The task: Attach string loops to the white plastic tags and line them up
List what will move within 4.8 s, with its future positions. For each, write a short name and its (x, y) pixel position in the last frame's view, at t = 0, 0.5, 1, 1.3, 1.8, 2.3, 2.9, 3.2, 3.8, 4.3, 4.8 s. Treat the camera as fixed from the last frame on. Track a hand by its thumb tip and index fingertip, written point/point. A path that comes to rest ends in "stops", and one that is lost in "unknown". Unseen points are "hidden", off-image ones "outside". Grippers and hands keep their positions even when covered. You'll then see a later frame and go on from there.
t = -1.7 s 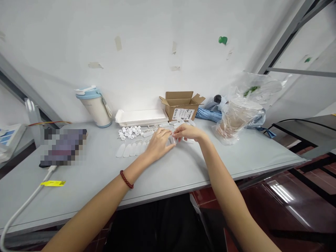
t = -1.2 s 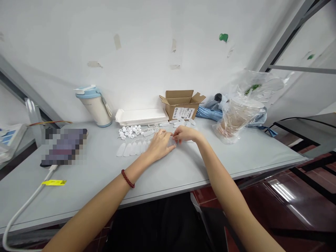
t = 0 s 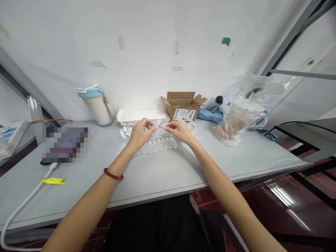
white plastic tag with string loop: (156, 124) (167, 126) (167, 126) (165, 126) (160, 129) (159, 129) (158, 131) (157, 131) (156, 128) (158, 134) (118, 170)
left hand: (157, 127)/(153, 126) (142, 129)/(148, 128) (142, 130)/(148, 129) (148, 127)/(154, 126) (156, 128)/(156, 129) (156, 131)/(157, 132) (157, 129)/(156, 129) (158, 128)/(157, 133) (154, 122)/(152, 121) (160, 138)/(160, 127) (122, 177)/(122, 161)
right hand: (164, 128)/(167, 132) (165, 124)/(168, 129) (163, 124)/(166, 129) (162, 126)/(164, 130) (159, 130)/(159, 127) (161, 131)/(159, 127) (157, 134)/(156, 129) (156, 135)/(155, 128) (159, 126)/(159, 127) (155, 128)/(155, 131) (129, 177)/(123, 165)

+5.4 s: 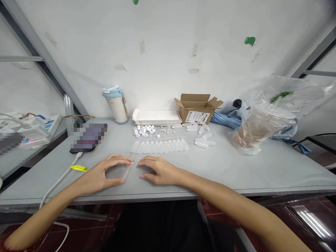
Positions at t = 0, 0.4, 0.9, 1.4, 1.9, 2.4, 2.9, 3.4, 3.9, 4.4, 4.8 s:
white plastic tag with string loop: (127, 172) (126, 168) (130, 164) (130, 165) (131, 166) stops
left hand: (125, 180)/(132, 166) (126, 176)/(132, 162) (133, 172)/(134, 157) (131, 174)/(134, 158) (131, 171)/(134, 158) (168, 142)/(170, 142) (169, 145)/(171, 149) (162, 138)/(169, 138) (160, 141)/(165, 141) (164, 150)/(166, 155) (159, 139)/(163, 141)
right hand: (141, 178)/(135, 168) (141, 180)/(135, 168) (140, 185)/(135, 167) (140, 183)/(135, 167) (142, 172)/(140, 160) (183, 128)/(176, 126) (198, 139)/(195, 130) (201, 146)/(196, 139) (202, 147)/(199, 141) stops

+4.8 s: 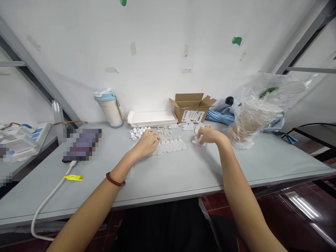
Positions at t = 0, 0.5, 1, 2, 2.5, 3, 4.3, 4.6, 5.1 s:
white plastic tag with string loop: (198, 139) (197, 138) (194, 134) (170, 133) (167, 132) (167, 133) (167, 133) (165, 134) (164, 136)
left hand: (156, 140)/(161, 142) (158, 141)/(160, 147) (157, 138)/(162, 133) (159, 138)/(166, 130) (161, 139)/(167, 132) (162, 141)/(168, 132) (169, 142)/(167, 128) (168, 141)/(166, 128) (167, 143)/(167, 131)
right hand: (200, 144)/(198, 140) (200, 144)/(197, 142) (193, 138)/(193, 136) (171, 137)/(172, 135) (170, 135)/(167, 128) (171, 136)/(167, 130) (167, 133)/(165, 129) (166, 134)/(163, 130) (164, 136)/(165, 131)

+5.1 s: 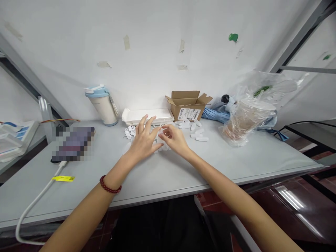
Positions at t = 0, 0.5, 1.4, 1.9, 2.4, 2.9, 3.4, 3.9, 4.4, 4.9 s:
white plastic tag with string loop: (160, 134) (161, 134) (138, 164) (131, 169) stops
left hand: (162, 141)/(162, 129) (164, 140)/(165, 131) (142, 172)/(141, 155) (132, 178)/(136, 161) (126, 178)/(130, 159) (128, 174)/(130, 155) (151, 132)/(151, 132) (155, 136)/(154, 137) (143, 129)/(143, 125) (143, 135)/(145, 137)
right hand: (160, 134)/(161, 129) (162, 132)/(162, 130) (143, 167)/(137, 161) (139, 175)/(136, 171) (139, 178)/(133, 172) (140, 167)/(136, 166) (177, 124)/(172, 123) (181, 127)/(175, 125) (180, 128)/(173, 126) (180, 129)/(172, 124)

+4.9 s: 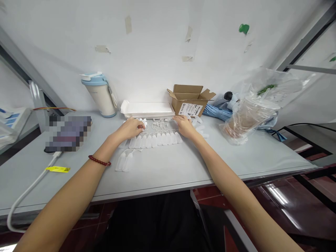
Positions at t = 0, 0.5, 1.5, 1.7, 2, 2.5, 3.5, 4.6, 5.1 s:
white plastic tag with string loop: hidden hidden hidden hidden (173, 125) (166, 126) (161, 125) stops
left hand: (143, 129)/(144, 131) (144, 121)/(144, 123) (148, 122)/(147, 125) (147, 122)/(147, 125) (148, 123)/(148, 126) (149, 124)/(149, 126) (154, 125)/(154, 127) (160, 130)/(164, 118) (161, 126)/(164, 121)
right hand: (180, 125)/(172, 119) (176, 125)/(173, 124) (180, 127)/(169, 125) (180, 127)/(169, 123) (178, 125)/(170, 126) (168, 128)/(167, 125) (164, 125)/(164, 125) (161, 124)/(162, 121) (160, 124)/(163, 120)

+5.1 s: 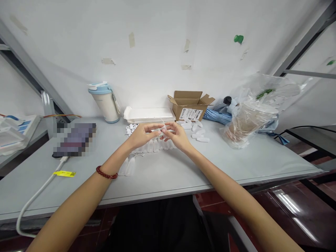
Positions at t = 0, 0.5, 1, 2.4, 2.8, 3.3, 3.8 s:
white plastic tag with string loop: (163, 130) (162, 131) (160, 130) (162, 134) (139, 170) (136, 166) (136, 166)
left hand: (162, 132)/(165, 126) (163, 129)/(162, 133) (156, 126)/(159, 128) (164, 140)/(165, 127) (139, 178)/(145, 163) (137, 174)/(144, 162) (159, 131)/(159, 132)
right hand: (162, 129)/(164, 126) (157, 135)/(163, 130) (159, 133)/(159, 130) (162, 128)/(163, 130) (167, 123)/(169, 129) (176, 123)/(176, 127) (187, 122)/(184, 122)

